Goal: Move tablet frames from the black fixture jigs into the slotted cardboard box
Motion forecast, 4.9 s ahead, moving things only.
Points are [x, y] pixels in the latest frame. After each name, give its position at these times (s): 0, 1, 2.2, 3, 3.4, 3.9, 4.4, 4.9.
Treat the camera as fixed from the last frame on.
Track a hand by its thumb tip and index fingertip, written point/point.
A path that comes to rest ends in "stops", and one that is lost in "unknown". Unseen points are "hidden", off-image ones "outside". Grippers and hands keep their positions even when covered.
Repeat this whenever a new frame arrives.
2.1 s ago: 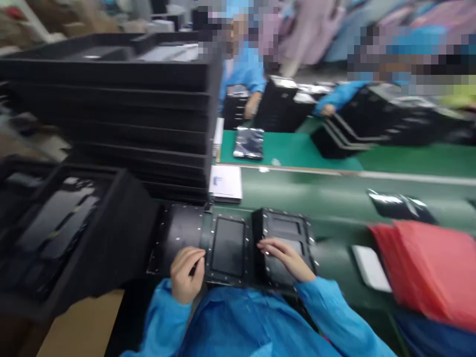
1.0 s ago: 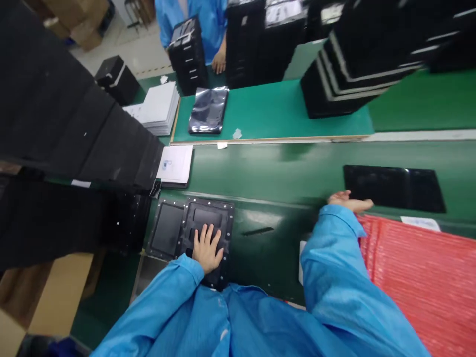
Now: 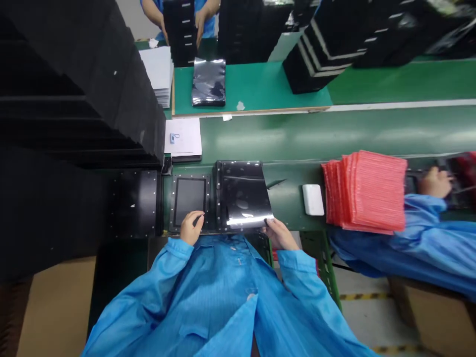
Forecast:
black jig lid with raised pad: [190, 201] [190, 201] [190, 201] [203, 207] [244, 197] stops
flat black jig plate with screws: [134, 204] [134, 204] [134, 204] [134, 204] [134, 204] [134, 204] [146, 209] [237, 198]
left hand: [201, 216]/[206, 215] [222, 203]/[211, 186] [239, 234]/[242, 223] [208, 215]/[206, 209] [275, 225]/[268, 205] [175, 195]/[171, 185] [135, 219]/[125, 217] [210, 195]/[208, 190]
right hand: [266, 219]/[262, 221] [256, 208]/[258, 193] [239, 177]/[230, 173] [243, 226]/[233, 211] [266, 188]/[256, 189] [288, 191]/[282, 191] [160, 212]/[167, 211] [258, 217]/[255, 212]

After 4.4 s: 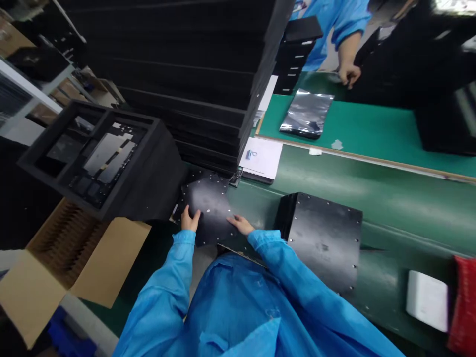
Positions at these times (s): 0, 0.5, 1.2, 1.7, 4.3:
flat black jig plate with screws: [208, 207] [324, 243] [315, 237] [320, 241] hidden
thin metal pry blade: [373, 249] [373, 249] [357, 257] [362, 255] hidden
black and silver tablet frame: [68, 142] hidden hidden hidden [56, 149]
left hand: [196, 212]/[187, 206] [285, 224]/[281, 217] [308, 237]/[296, 219] [318, 242]/[300, 219] [84, 152]/[86, 153]
right hand: [224, 216]/[226, 218] [351, 280]/[337, 269] [361, 274]/[356, 254] [370, 267]/[363, 255] unknown

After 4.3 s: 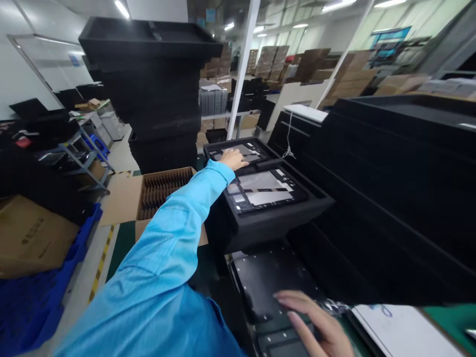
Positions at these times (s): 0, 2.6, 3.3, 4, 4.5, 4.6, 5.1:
black and silver tablet frame: [239, 153] [187, 188] [174, 191] [189, 188] hidden hidden hidden
black and silver tablet frame: [264, 188] [142, 247] [117, 215] [151, 199] hidden hidden hidden
left hand: [246, 163]/[241, 163] [110, 234]/[114, 238] [100, 215]/[103, 216] [148, 194]/[147, 199] [160, 196]/[161, 198] [162, 196]/[164, 198] [199, 187]/[204, 179]

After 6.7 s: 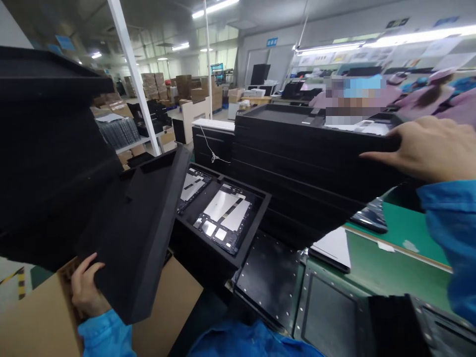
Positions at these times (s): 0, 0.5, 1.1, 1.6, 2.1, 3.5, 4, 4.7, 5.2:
black two-pocket foam tray: [134, 233] [201, 178] [282, 113] [313, 113] stops
black two-pocket foam tray: [320, 121] [262, 147] [226, 203] [247, 203] [230, 204] [320, 218] stops
right hand: [348, 152]/[388, 141] [310, 209]/[330, 210] [245, 243]/[242, 247] [242, 285]/[238, 263] [248, 256]/[239, 239] outside outside outside outside

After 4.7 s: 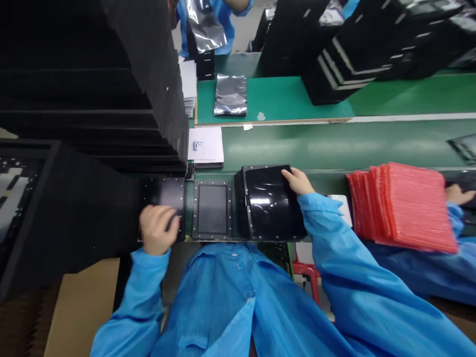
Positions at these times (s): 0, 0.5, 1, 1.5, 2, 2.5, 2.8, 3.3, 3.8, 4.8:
black jig lid with raised pad: [213, 209] [213, 209] [213, 209] [213, 209] [213, 209] [213, 208] [220, 210] [271, 209] [274, 203] [274, 203]
flat black jig plate with screws: [163, 206] [163, 206] [163, 206] [163, 206] [163, 206] [163, 206] [163, 206] [163, 206] [163, 206] [220, 212]
left hand: [174, 217]/[176, 213] [260, 242]/[247, 213] [248, 183]/[242, 174] [277, 215]/[271, 201] [279, 244]/[281, 241] [208, 219]/[199, 208] [212, 212]/[204, 206] [313, 252]/[299, 234] [288, 246]/[283, 233] [207, 212]/[203, 205]
right hand: [279, 171]/[280, 174] [281, 189]/[282, 179] [286, 183]/[281, 172] [283, 169]/[279, 164] [271, 181]/[261, 181] [264, 222]/[263, 232] [261, 228]/[275, 238] [299, 205]/[278, 206] [343, 199]/[332, 200] [237, 219]/[239, 215]

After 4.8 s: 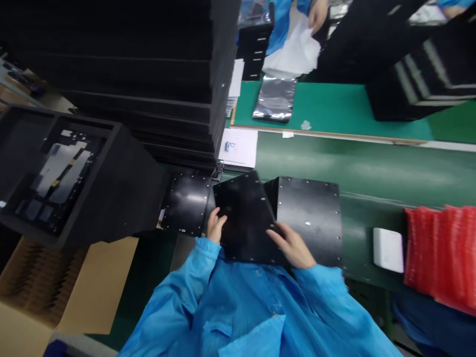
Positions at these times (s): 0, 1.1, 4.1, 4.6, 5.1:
flat black jig plate with screws: [247, 218] [314, 218] [167, 209] hidden hidden
thin metal pry blade: hidden [333, 232] hidden [334, 220] [334, 220]
left hand: [231, 215]/[228, 207] [350, 257]/[327, 219] [79, 248]/[85, 241] [319, 237]/[317, 238] [326, 238]/[328, 221]
right hand: [266, 230]/[267, 226] [359, 238]/[354, 233] [249, 241]/[241, 241] [383, 273]/[353, 264] [338, 243]/[330, 243]

